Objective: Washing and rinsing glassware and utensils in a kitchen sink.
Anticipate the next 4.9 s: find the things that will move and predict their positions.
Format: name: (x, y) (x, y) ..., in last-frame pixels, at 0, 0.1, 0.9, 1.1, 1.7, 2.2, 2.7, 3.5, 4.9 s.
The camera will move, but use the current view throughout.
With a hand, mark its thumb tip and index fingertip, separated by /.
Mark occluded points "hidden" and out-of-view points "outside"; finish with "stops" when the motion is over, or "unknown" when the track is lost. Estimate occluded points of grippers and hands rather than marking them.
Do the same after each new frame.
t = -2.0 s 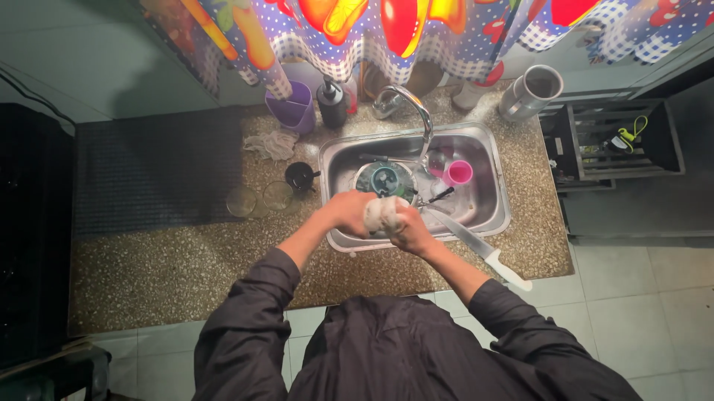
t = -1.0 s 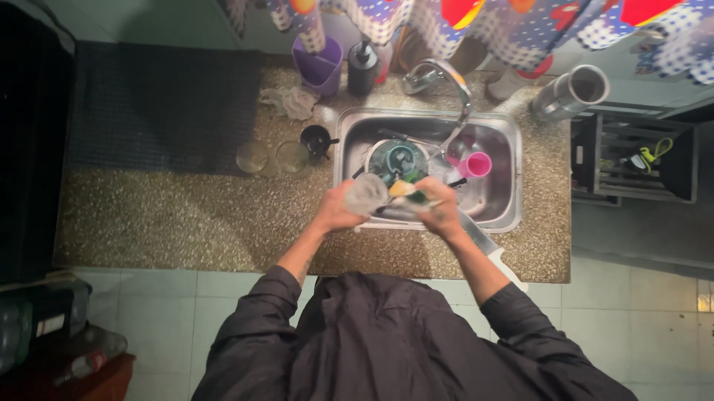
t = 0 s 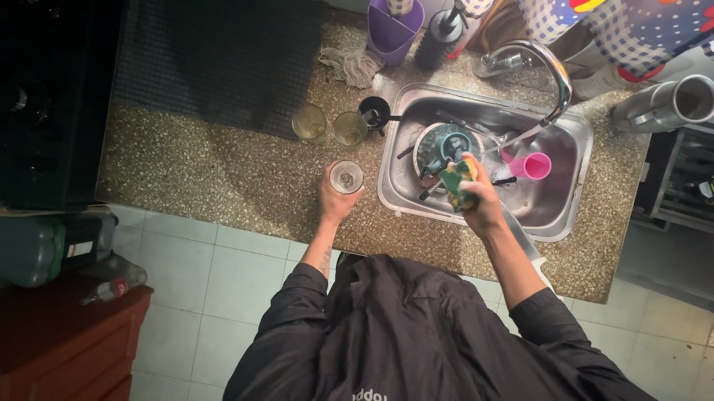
clear drinking glass: (310, 123) (310, 123) (305, 126) (294, 130) (443, 159) (455, 182) (446, 161) (442, 186) (441, 184)
green and yellow sponge: (460, 183) (460, 177) (475, 183) (481, 184) (471, 161) (493, 162) (465, 170) (483, 173) (479, 169)
left hand: (364, 187)/(343, 162) (361, 190)/(336, 160) (325, 135)/(300, 107) (313, 140)/(288, 107) (461, 151)/(435, 136) (466, 149)/(483, 159) (449, 143)/(438, 132) (450, 148)/(475, 166) (444, 149)/(469, 159)
right hand: (467, 185)/(465, 154) (477, 166)/(461, 150) (490, 173)/(483, 157) (497, 176)/(491, 158) (467, 164)/(465, 146) (491, 150)/(498, 133) (455, 171)/(468, 147) (473, 173)/(483, 154) (473, 166)/(471, 155)

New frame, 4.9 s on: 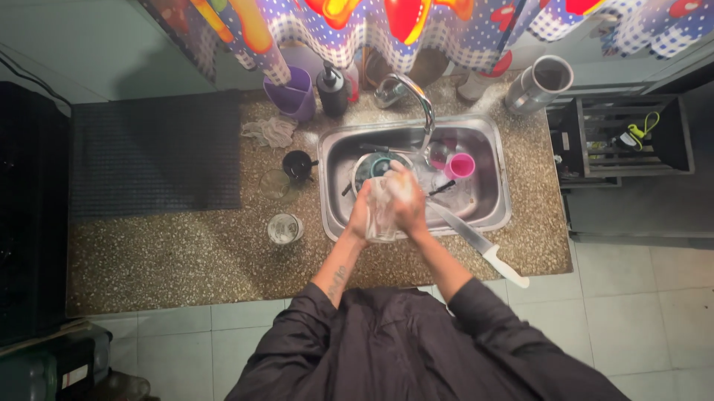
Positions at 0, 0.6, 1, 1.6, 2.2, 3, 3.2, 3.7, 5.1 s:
clear drinking glass: (382, 212) (375, 199) (385, 200) (389, 200) (391, 202) (390, 204) (388, 201) (386, 205) (384, 225)
green and yellow sponge: (399, 187) (388, 202) (398, 159) (405, 163) (405, 168) (405, 165) (407, 178) (409, 204) (400, 227)
left hand: (366, 182)/(392, 182) (361, 173)/(367, 167) (387, 177)/(381, 168) (391, 177)/(391, 166) (382, 179)/(398, 182) (399, 222)/(402, 201) (397, 225)/(394, 197) (384, 224)/(384, 197) (372, 245)/(381, 220)
right hand: (393, 187)/(388, 179) (383, 198)/(385, 176) (395, 163)/(389, 148) (403, 163)/(397, 149) (398, 170)/(397, 151) (395, 166)/(406, 153) (390, 176)/(402, 177) (418, 220)/(402, 205) (395, 245)/(380, 235)

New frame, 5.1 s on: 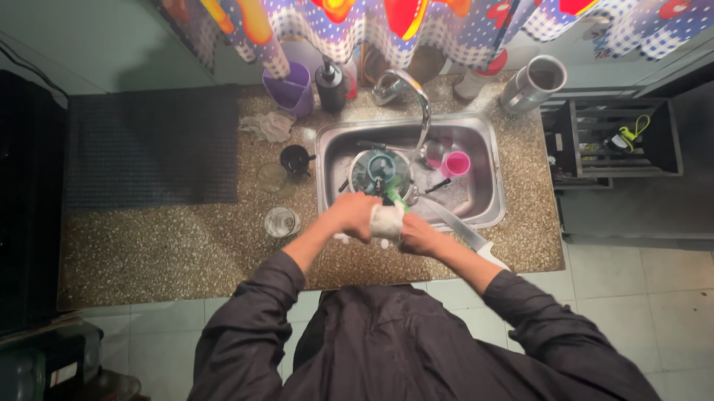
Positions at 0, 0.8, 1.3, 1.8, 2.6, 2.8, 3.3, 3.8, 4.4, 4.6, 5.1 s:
clear drinking glass: (379, 219) (392, 205) (391, 205) (392, 204) (391, 203) (389, 200) (387, 208) (392, 200) (394, 199) (387, 205) (387, 204)
green and yellow sponge: (395, 222) (404, 208) (405, 205) (405, 203) (406, 203) (403, 200) (396, 208) (404, 200) (407, 198) (408, 204) (407, 205)
left hand: (367, 239)/(377, 215) (381, 214)/(390, 188) (378, 211)/(387, 189) (379, 207)/(389, 187) (379, 215)/(388, 192) (378, 200)/(384, 183) (375, 204)/(379, 192) (377, 201)/(384, 186) (382, 202)/(391, 179) (380, 223)/(389, 194) (379, 219)/(388, 190)
right hand: (391, 239)/(376, 229) (396, 222)/(395, 206) (396, 223)/(396, 204) (399, 222)/(396, 200) (399, 221)/(391, 209) (401, 223)/(394, 201) (387, 226)/(383, 208) (395, 221)/(389, 207) (405, 218)/(399, 199) (397, 217)/(393, 206) (396, 219)/(391, 204)

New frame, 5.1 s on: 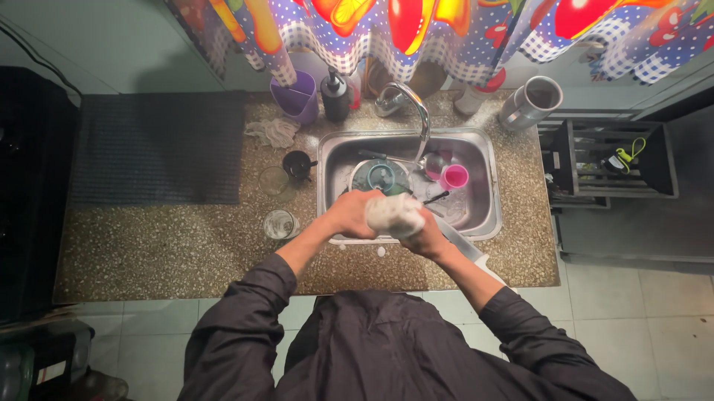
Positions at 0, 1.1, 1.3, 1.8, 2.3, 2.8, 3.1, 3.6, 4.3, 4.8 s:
clear drinking glass: (385, 214) (381, 210) (370, 209) (366, 226) (296, 263) (265, 245) (307, 212) (361, 194) (359, 193) (351, 196)
green and yellow sponge: (404, 216) (414, 198) (475, 173) (510, 210) stops
left hand: (376, 229)/(386, 201) (384, 230)/(380, 206) (380, 236)/(372, 209) (388, 245)/(377, 222) (322, 275)/(308, 249) (292, 258)/(281, 233) (334, 230)/(321, 206) (390, 201)/(375, 190) (389, 196)/(373, 192) (377, 205)/(362, 194)
right hand: (393, 229)/(388, 215) (412, 197)/(422, 189) (479, 174)/(487, 162) (515, 200)/(531, 186) (395, 223)/(392, 212) (422, 157)/(408, 154) (432, 142)/(420, 143) (421, 83)/(426, 94) (411, 76)/(413, 75) (436, 112)/(413, 123)

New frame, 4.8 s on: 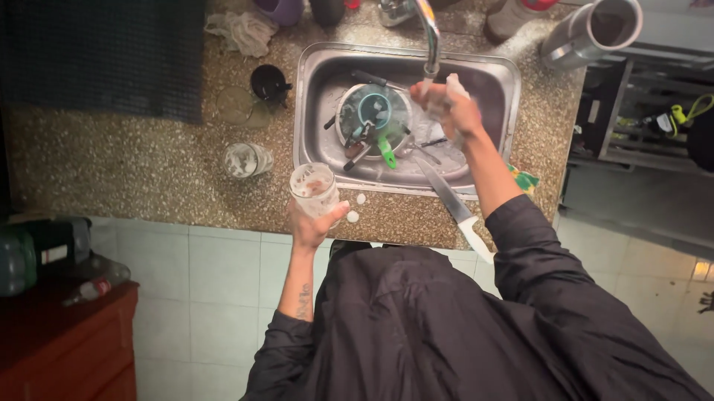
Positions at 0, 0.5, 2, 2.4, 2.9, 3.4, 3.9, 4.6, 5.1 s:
clear drinking glass: (315, 189) (325, 178) (499, 98) (435, 101) (382, 106) (435, 95) (459, 88) (418, 93) (393, 98)
left hand: (345, 207)/(330, 187) (347, 193)/(331, 164) (409, 73)/(418, 72) (420, 89)/(420, 79) (370, 106)/(361, 97) (437, 55)/(424, 55) (434, 80)/(442, 95) (399, 82)/(397, 93) (391, 102)/(393, 98)
right hand: (454, 77)/(422, 85) (459, 94)/(433, 97) (500, 97)/(529, 86) (453, 90)/(453, 79) (412, 53)/(395, 59) (450, 83)/(435, 80) (446, 87)/(474, 57) (420, 68)/(410, 77) (405, 59)/(407, 70)

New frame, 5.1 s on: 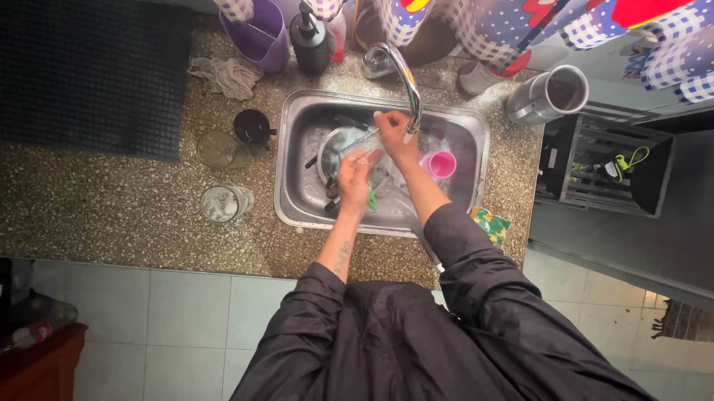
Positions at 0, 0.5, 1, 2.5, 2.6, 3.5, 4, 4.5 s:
clear drinking glass: (364, 151) (401, 160) (409, 155) (418, 164) (420, 162) (412, 168) (405, 181) (419, 160)
left hand: (362, 158)/(364, 152) (390, 133)/(391, 149) (404, 139)/(399, 132) (433, 199)/(425, 165) (430, 189)/(417, 164) (409, 195)/(390, 160) (403, 206)/(397, 171) (423, 160)/(415, 133)
right hand: (377, 116)/(379, 125) (410, 144)/(412, 137) (412, 148)/(418, 131) (395, 177)/(422, 143) (396, 172)/(431, 142) (403, 179)/(423, 146) (421, 160)/(401, 169) (445, 150)/(430, 145)

